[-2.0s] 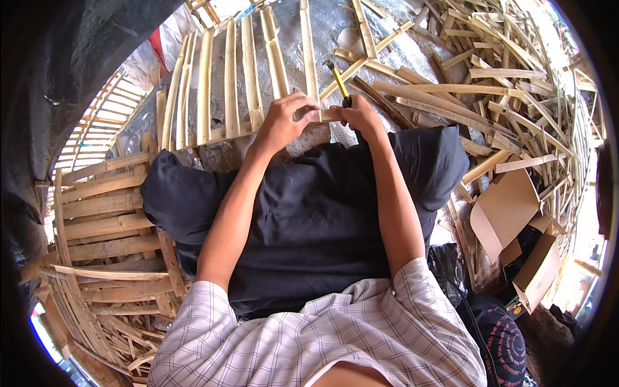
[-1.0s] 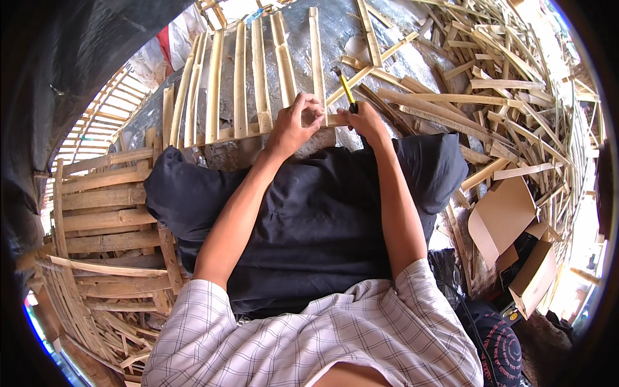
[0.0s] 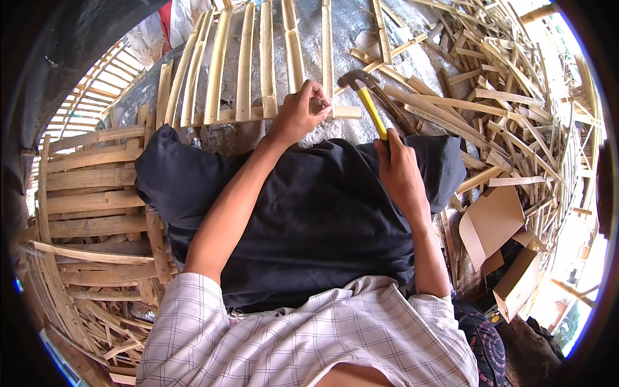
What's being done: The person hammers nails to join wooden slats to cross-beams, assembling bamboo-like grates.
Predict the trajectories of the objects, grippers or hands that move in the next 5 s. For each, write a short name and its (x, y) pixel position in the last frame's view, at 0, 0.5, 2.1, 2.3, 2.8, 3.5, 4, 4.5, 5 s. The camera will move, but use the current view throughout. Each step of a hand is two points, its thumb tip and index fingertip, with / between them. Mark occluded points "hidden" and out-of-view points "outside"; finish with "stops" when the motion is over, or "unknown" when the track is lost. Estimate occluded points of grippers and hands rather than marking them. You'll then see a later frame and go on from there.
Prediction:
yellow-handled claw hammer: (374, 114) (371, 119) (360, 129) (364, 128) (362, 129) (374, 85) (371, 86) (365, 88) (365, 88)
left hand: (328, 109)/(320, 96) (329, 109)/(319, 96) (329, 111)/(321, 98) (330, 110)/(321, 97) (329, 112)/(321, 100) (324, 87)/(325, 80) (293, 63)/(284, 39) (301, 57)/(293, 37) (309, 54)/(311, 32)
right hand: (378, 145)/(386, 143) (373, 151)/(382, 146) (366, 157)/(375, 155) (365, 158)/(374, 158) (364, 162)/(374, 159) (359, 112)/(377, 108) (353, 115)/(372, 113) (350, 116)/(367, 112) (348, 115)/(366, 113)

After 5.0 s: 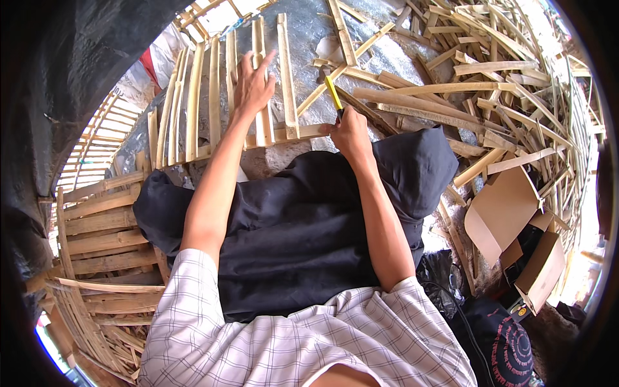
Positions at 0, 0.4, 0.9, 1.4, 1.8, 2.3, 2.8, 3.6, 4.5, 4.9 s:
yellow-handled claw hammer: (335, 97) (336, 98) (337, 127) (334, 145) (324, 140) (337, 129) (326, 150) (327, 148) (320, 155) (367, 144)
left hand: (275, 75)/(272, 53) (295, 91)/(294, 74) (300, 92)/(299, 70) (301, 91)/(302, 68) (303, 91)/(303, 67) (302, 91)/(299, 69) (306, 93)/(303, 71) stops
right hand: (323, 127)/(341, 122) (328, 123)/(343, 122) (346, 155)/(359, 160) (348, 170)/(361, 172) (340, 167)/(352, 165) (341, 162)/(353, 158) (337, 178)/(350, 173) (337, 178)/(349, 173) (338, 175)/(349, 175) (346, 164)/(359, 161)

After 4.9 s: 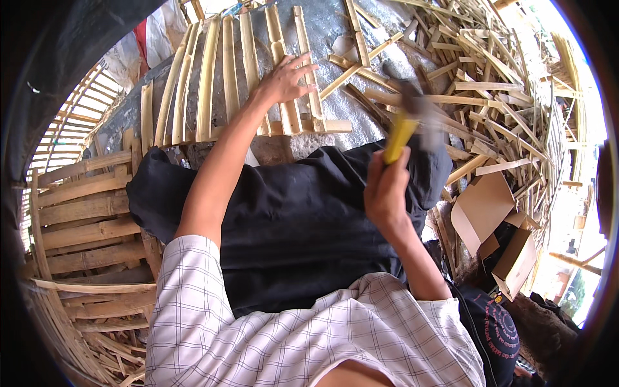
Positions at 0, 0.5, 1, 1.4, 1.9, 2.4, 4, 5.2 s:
yellow-handled claw hammer: (397, 140) (378, 145) (344, 153) (388, 144) (376, 75) (362, 79) (348, 85) (342, 88)
bamboo slat grate with one cross-beam: (249, 83) (249, 83) (252, 85) (251, 84) (248, 83) (230, 87) stops
left hand: (316, 88)/(315, 67) (316, 88)/(317, 67) (317, 88)/(318, 68) (317, 88)/(319, 67) (285, 78)/(286, 56) (175, 93)/(158, 100) (165, 99)/(160, 99) (192, 93)/(180, 80)
right hand: (376, 155)/(388, 154) (365, 169)/(375, 164) (353, 184)/(363, 177) (370, 167)/(381, 165) (377, 99)/(382, 104) (360, 94)/(365, 99) (348, 102)/(349, 107) (343, 102)/(350, 109)

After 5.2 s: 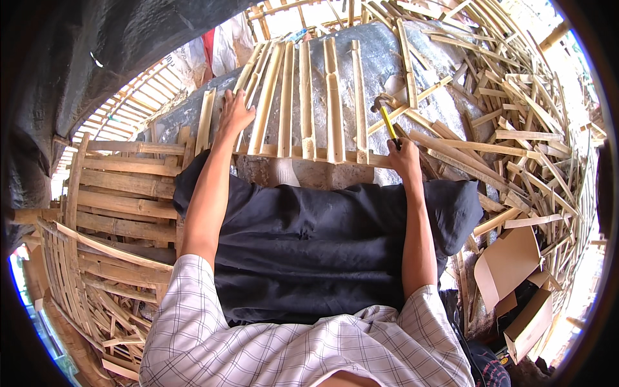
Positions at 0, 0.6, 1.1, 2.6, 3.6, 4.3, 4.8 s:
left hand: (250, 108)/(241, 93) (285, 111)/(275, 99) (286, 112)/(277, 98) (303, 120)/(296, 111) (335, 138)/(320, 114) (336, 139)/(324, 115) (336, 137)/(325, 112)

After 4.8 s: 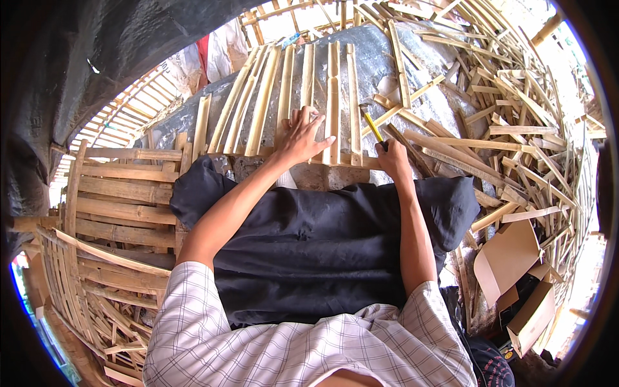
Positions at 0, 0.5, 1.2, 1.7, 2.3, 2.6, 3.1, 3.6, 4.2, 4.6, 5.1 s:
yellow-handled claw hammer: (373, 128) (373, 129) (374, 129) (374, 129) (374, 128) (374, 130) (371, 129) (373, 129) (372, 129) (376, 129) (387, 128)
left hand: (332, 140)/(321, 115) (311, 133)/(301, 109) (291, 120)/(279, 99) (288, 127)/(285, 101) (288, 126)/(287, 102) (291, 118)/(282, 102) (264, 117)/(254, 102) (268, 112)/(256, 100) (270, 111)/(250, 107) (268, 118)/(251, 115) (260, 113)/(250, 113)
right hand: (377, 145)/(386, 150) (375, 145)/(385, 151) (376, 146)/(385, 152) (375, 146)/(385, 152) (376, 145)/(385, 152) (375, 145)/(384, 152) (374, 145)/(383, 152) (375, 144)/(384, 152) (374, 144)/(383, 152) (375, 139)/(378, 151) (387, 126)/(388, 143)

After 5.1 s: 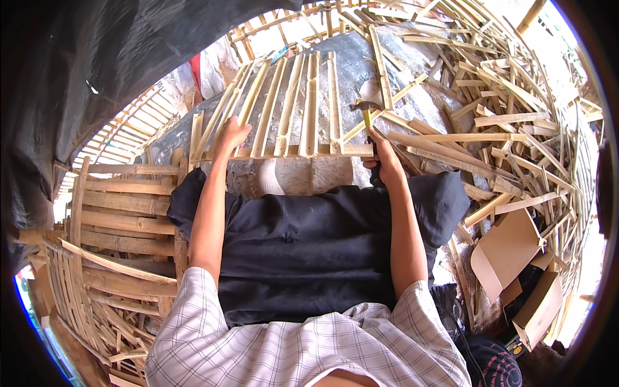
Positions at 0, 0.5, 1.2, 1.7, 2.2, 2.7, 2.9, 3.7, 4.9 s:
yellow-handled claw hammer: (369, 131) (363, 131) (370, 130) (370, 128) (408, 120) (460, 139) (444, 128) (390, 134) (386, 134)
bamboo slat grate with one cross-beam: (270, 113) (271, 117) (289, 81) (233, 20) outside (362, 90) (366, 84) (361, 97) (361, 103)
left hand: (249, 125)/(241, 126) (256, 134)/(242, 114) (267, 115)/(286, 92) outside (235, 5)/(226, 0) (313, 121)/(312, 114) (324, 133)/(327, 121) (300, 144)/(291, 139) (321, 150)/(314, 150)
right hand: (369, 128)/(372, 145) (360, 131)/(364, 144) (362, 126)/(368, 138) (361, 125)/(372, 137) (408, 120)/(411, 132) (448, 134)/(449, 146) (432, 131)/(435, 142) (392, 152)/(394, 151) (386, 151)/(391, 154)

